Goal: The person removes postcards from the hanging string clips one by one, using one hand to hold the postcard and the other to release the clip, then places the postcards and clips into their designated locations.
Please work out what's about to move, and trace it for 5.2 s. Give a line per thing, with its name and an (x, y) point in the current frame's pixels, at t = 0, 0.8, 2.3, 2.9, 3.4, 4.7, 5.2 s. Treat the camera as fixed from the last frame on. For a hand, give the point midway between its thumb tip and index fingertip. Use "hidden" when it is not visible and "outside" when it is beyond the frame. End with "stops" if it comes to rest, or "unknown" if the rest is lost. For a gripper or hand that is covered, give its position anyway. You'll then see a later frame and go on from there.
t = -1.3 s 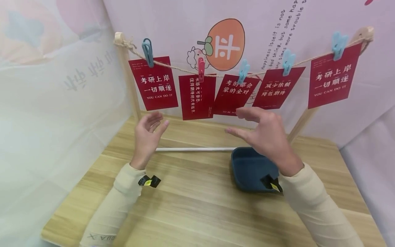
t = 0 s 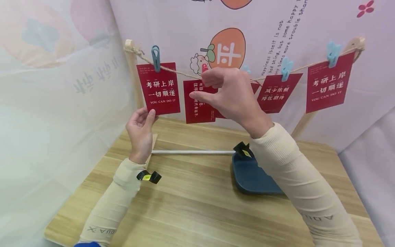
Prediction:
red postcard with horizontal text: (159, 89) (159, 88) (161, 88) (162, 88) (161, 92) (164, 100) (165, 103)
dark teal clip: (156, 58) (156, 58) (156, 56) (158, 56) (162, 51) (170, 59) (179, 68)
left hand: (157, 109) (157, 107) (157, 107) (157, 108) (156, 111) (160, 118) (161, 120)
right hand: (201, 86) (178, 62) (155, 51) (155, 46) (160, 41) (168, 56) (179, 65)

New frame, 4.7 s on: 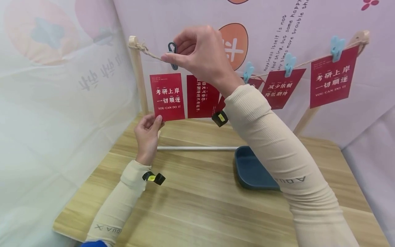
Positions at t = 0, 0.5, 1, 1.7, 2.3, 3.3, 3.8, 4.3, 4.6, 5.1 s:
red postcard with horizontal text: (167, 97) (168, 101) (168, 103) (170, 110) (172, 114) (171, 118) (173, 119) (175, 121) stops
dark teal clip: (173, 56) (182, 65) (192, 78) (209, 97) (230, 110) (248, 135) (250, 149) (248, 157) (249, 161) (250, 165)
left hand: (164, 115) (164, 117) (164, 119) (165, 125) (168, 128) (167, 131) (169, 131) (170, 131) stops
right hand: (172, 53) (182, 62) (193, 75) (211, 94) (231, 107) (248, 132) (250, 149) (250, 157) (250, 160) (250, 165)

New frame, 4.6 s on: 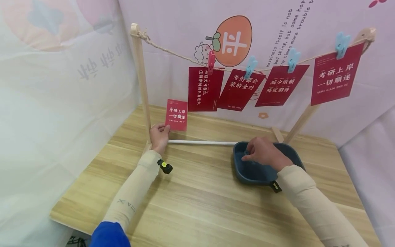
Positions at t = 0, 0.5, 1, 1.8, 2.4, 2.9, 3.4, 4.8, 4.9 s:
red postcard with horizontal text: (177, 115) (177, 116) (177, 119) (175, 123) (176, 127) (179, 129) stops
dark teal clip: (248, 156) (248, 160) (247, 163) (245, 166) (245, 168) stops
left hand: (172, 125) (172, 124) (174, 126) (173, 129) (172, 130) (174, 127) (175, 124) (187, 116) (188, 115)
right hand: (248, 156) (248, 161) (248, 163) (247, 165) (245, 159) (245, 147) (245, 133) (243, 102) (243, 100)

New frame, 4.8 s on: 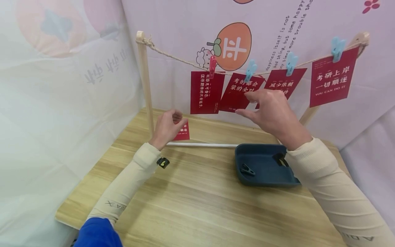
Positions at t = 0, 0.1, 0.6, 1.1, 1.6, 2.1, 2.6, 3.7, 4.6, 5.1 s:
red clip: (212, 67) (212, 67) (212, 67) (212, 67) (212, 67) (212, 67) (212, 67) (213, 65) (218, 64) (223, 58)
left hand: (189, 118) (190, 118) (195, 114) (198, 111) (198, 110) (197, 109) (196, 109) stops
right hand: (244, 104) (243, 102) (241, 97) (235, 90) (230, 84) (226, 77) (218, 70) (213, 64) (221, 59) (226, 52)

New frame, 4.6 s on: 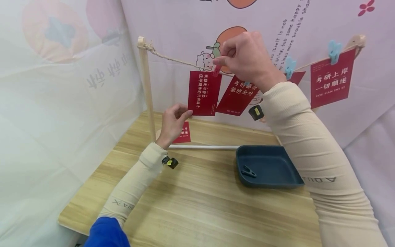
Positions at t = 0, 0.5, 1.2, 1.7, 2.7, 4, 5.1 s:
red postcard with vertical text: (204, 93) (201, 93) (200, 95) (200, 97) (200, 101) (200, 108) (201, 117)
red clip: (218, 67) (223, 61) (230, 67) (234, 75) (244, 96) (254, 126) (266, 146)
left hand: (196, 111) (194, 111) (194, 113) (194, 114) (194, 117) (195, 123) (196, 129)
right hand: (221, 61) (225, 55) (233, 63) (234, 72) (247, 95) (255, 126) (265, 145)

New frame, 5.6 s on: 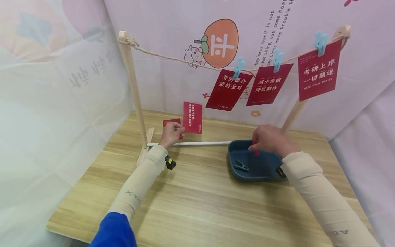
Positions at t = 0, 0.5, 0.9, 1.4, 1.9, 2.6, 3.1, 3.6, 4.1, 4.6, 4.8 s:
red postcard with vertical text: (193, 118) (193, 122) (193, 126) (194, 127) (194, 128) (195, 131) stops
red clip: (256, 149) (256, 158) (256, 164) (258, 166) (258, 168) (254, 168) stops
left hand: (188, 128) (189, 130) (189, 132) (190, 132) (189, 132) (189, 130) (189, 126) (195, 123) (199, 121) stops
right hand: (255, 148) (254, 156) (255, 160) (256, 163) (256, 164) (255, 163) (253, 148) (253, 136) (250, 124) (250, 114) (251, 111)

